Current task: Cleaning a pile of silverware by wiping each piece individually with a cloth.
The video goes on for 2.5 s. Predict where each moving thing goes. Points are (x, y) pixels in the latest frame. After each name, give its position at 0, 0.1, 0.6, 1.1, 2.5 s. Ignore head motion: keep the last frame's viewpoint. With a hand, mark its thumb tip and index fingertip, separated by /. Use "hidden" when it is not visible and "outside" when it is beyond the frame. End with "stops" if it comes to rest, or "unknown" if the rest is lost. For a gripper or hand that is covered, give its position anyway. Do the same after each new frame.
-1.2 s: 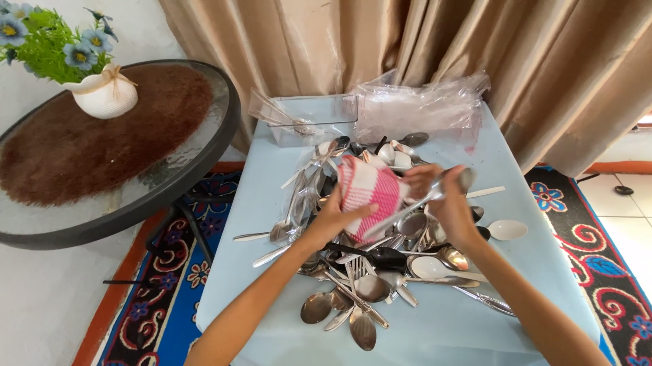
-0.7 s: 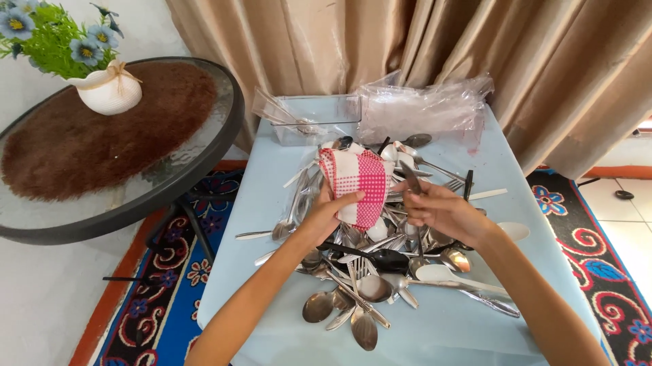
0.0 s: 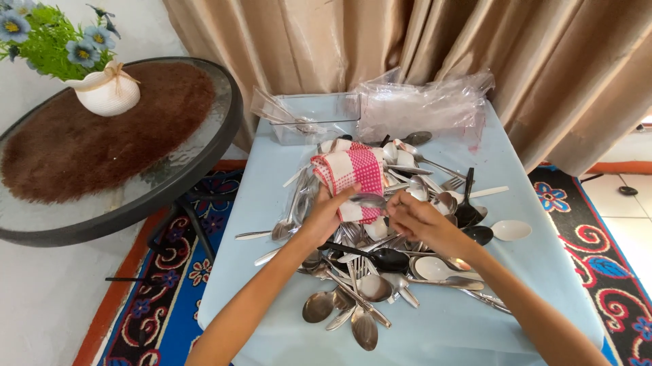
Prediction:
red and white checkered cloth: (352, 177) (354, 182) (361, 186) (374, 207) (364, 183)
left hand: (358, 188)/(345, 172) (350, 181)/(350, 166) (327, 176)/(359, 175) (377, 229)/(388, 189) (367, 198)/(358, 174)
right hand: (394, 212)/(391, 215) (399, 212)/(393, 208) (397, 209)/(405, 219) (401, 207)/(408, 212) (387, 216)/(392, 216)

